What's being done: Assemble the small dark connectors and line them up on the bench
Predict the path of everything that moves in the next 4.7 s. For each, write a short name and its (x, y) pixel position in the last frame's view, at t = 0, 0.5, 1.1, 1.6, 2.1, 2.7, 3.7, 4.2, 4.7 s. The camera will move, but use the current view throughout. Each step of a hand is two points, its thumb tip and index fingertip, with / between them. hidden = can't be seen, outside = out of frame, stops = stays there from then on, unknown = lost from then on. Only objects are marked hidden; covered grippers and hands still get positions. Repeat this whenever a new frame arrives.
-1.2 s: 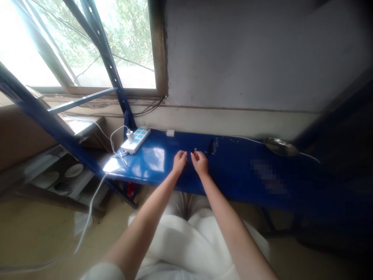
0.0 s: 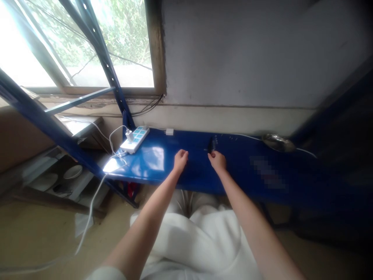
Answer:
small metal terminal insert: (205, 149) (205, 149) (205, 149) (205, 149) (204, 151) (204, 152) (187, 149) (194, 152) (197, 154)
left hand: (188, 152)/(188, 156) (188, 153)/(188, 156) (189, 154)/(189, 156) (198, 161)/(200, 155) (209, 160)/(213, 150) (204, 156)/(205, 154) (185, 150)/(185, 151) (193, 153)/(193, 153) (196, 154)/(197, 154)

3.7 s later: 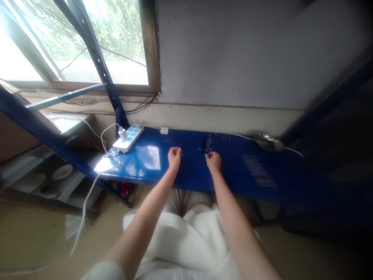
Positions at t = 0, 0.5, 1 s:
small metal terminal insert: (181, 148) (188, 151) (191, 153)
left hand: (179, 149)/(179, 150) (187, 153)/(187, 152) (190, 154)/(191, 153)
right hand: (207, 154)/(208, 155) (202, 156)/(202, 157) (201, 157)/(201, 159)

